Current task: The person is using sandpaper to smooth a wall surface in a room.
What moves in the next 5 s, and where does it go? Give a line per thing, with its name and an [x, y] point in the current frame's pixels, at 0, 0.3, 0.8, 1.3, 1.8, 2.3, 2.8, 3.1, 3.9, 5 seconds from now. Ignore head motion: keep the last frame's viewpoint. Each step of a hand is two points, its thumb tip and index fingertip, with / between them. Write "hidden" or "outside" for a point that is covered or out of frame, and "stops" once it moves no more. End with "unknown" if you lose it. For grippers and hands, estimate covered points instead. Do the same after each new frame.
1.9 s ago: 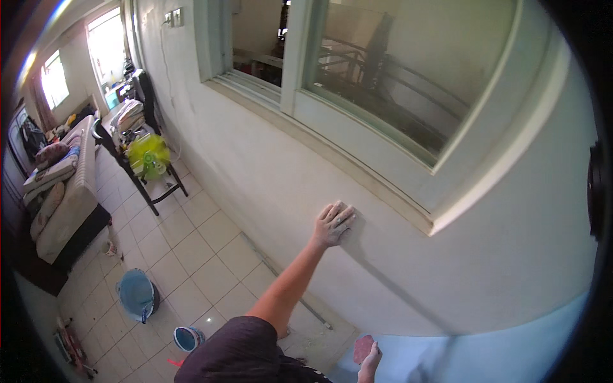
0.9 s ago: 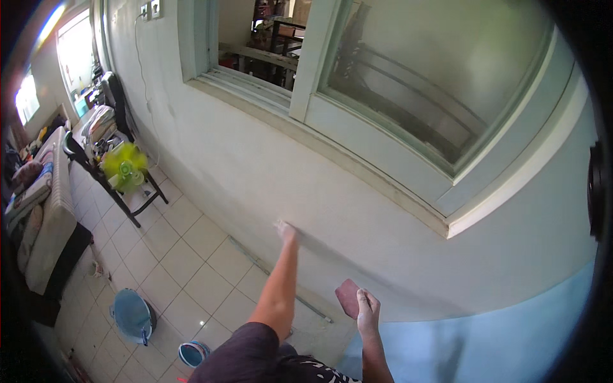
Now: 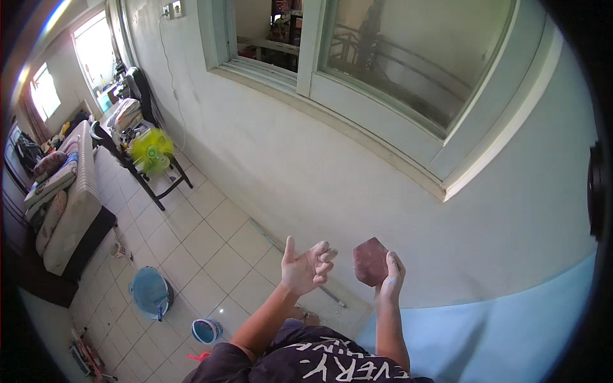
reddish-brown sandpaper sheet: [371, 261] [376, 262] [386, 260] [384, 271] [382, 273] [378, 276] [380, 274] [376, 278] [362, 281] [340, 253]
left hand: [287, 234]/[316, 253] [303, 249]/[332, 268] [300, 245]/[325, 273] [303, 253]/[325, 280] [300, 253]/[322, 282] [295, 254]/[316, 284] [291, 255]/[310, 285] [289, 253]/[309, 283] [297, 253]/[327, 278] [340, 247]/[343, 241]
right hand: [392, 253]/[385, 253] [399, 252]/[392, 255] [392, 271]/[385, 266] [374, 285]/[360, 274] [373, 289]/[358, 274] [371, 291]/[355, 279] [367, 290]/[353, 280] [366, 294]/[350, 282] [353, 295]/[342, 280] [421, 250]/[434, 240]

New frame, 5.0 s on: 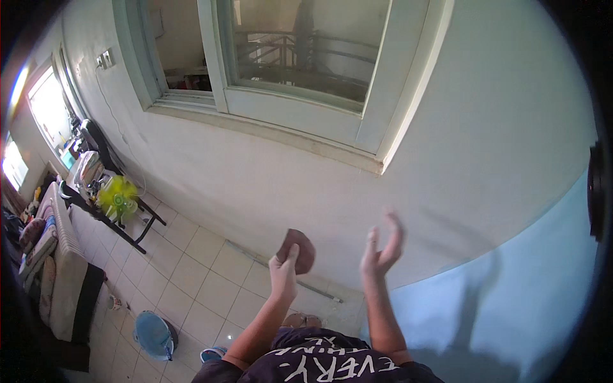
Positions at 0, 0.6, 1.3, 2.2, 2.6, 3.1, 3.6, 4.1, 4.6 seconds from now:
reddish-brown sandpaper sheet: [298, 252] [306, 153] [338, 177] [315, 172] [323, 181] [310, 170] [287, 159] [287, 175] [194, 167]
left hand: [295, 246]/[298, 240] [312, 168]/[326, 147] [324, 180]/[336, 160] [300, 184]/[313, 161] [309, 191]/[320, 170] [308, 173]/[308, 155] [293, 165]/[292, 150] [292, 178]/[282, 162] [196, 162]/[198, 161]
right hand: [374, 229]/[386, 215] [419, 180]/[447, 165] [420, 181]/[444, 165] [424, 184]/[444, 167] [424, 183]/[444, 166] [424, 186]/[443, 168] [424, 188]/[442, 170] [422, 184]/[446, 168] [363, 186]/[396, 186]

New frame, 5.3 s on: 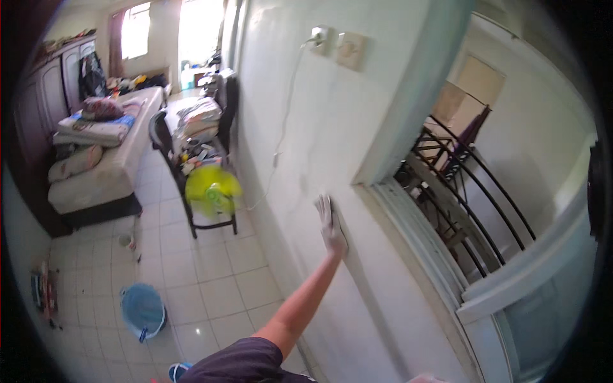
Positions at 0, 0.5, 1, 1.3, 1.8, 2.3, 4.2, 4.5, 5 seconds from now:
reddish-brown sandpaper sheet: [331, 215] [329, 298] [151, 267] [109, 285] [83, 355] [62, 337] hidden hidden hidden
left hand: [334, 216]/[326, 200] [317, 285]/[331, 286] [144, 265]/[153, 256] [100, 286]/[104, 280] [83, 361]/[85, 364] [62, 343]/[64, 343] unknown
right hand: [455, 379]/outside [376, 328]/[402, 318] [155, 271]/[152, 249] [109, 278]/[106, 270] [78, 345]/[73, 339] [60, 328]/[57, 324] unknown

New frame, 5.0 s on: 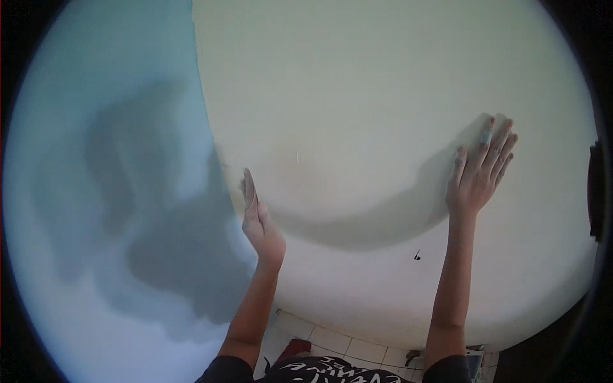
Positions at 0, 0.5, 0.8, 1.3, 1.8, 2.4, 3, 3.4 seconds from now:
reddish-brown sandpaper sheet: [251, 191] [290, 169] [304, 208] [305, 200] [284, 201] [240, 170] [234, 132] [267, 157]
left hand: [264, 201]/[254, 182] [303, 180]/[293, 158] [313, 211]/[307, 191] [309, 193]/[301, 171] [282, 205]/[276, 185] [258, 177]/[245, 161] [253, 140]/[236, 125] [286, 163]/[277, 145]

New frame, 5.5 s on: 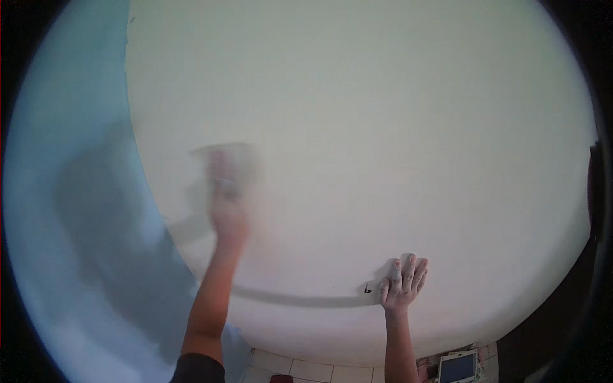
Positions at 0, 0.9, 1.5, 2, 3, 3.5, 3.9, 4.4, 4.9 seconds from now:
reddish-brown sandpaper sheet: [233, 170] [315, 255] [173, 138] [234, 155] [219, 130] [171, 105] [257, 101] [240, 67] [245, 62]
left hand: [240, 192]/[233, 165] [300, 259]/[312, 242] [191, 163]/[173, 144] [209, 165]/[208, 163] [218, 149]/[214, 115] [185, 139]/[168, 111] [251, 127]/[259, 87] [230, 102]/[237, 62] [233, 89]/[237, 46]

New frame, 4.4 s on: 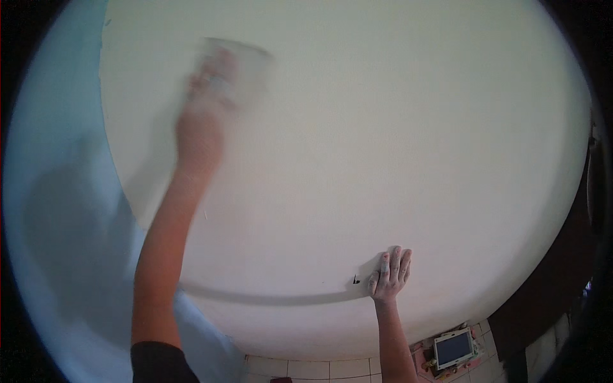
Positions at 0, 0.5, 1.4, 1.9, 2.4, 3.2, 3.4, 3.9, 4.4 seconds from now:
reddish-brown sandpaper sheet: [235, 72] [241, 67] [351, 272] [295, 286] [364, 280] [372, 301] [367, 306] [380, 281] [482, 218]
left hand: [225, 105]/[233, 66] [229, 92]/[233, 51] [313, 275]/[335, 262] [278, 279]/[279, 259] [247, 210]/[224, 172] [289, 284]/[308, 275] [267, 271]/[284, 261] [326, 204]/[330, 165] [354, 197]/[353, 158]
right hand: [378, 272]/[386, 251] [379, 273]/[386, 252] [376, 270]/[388, 249] [315, 317]/[297, 273] [353, 279]/[365, 265] [366, 308]/[363, 291] [362, 311]/[355, 297] [368, 284]/[365, 271] [463, 224]/[467, 209]

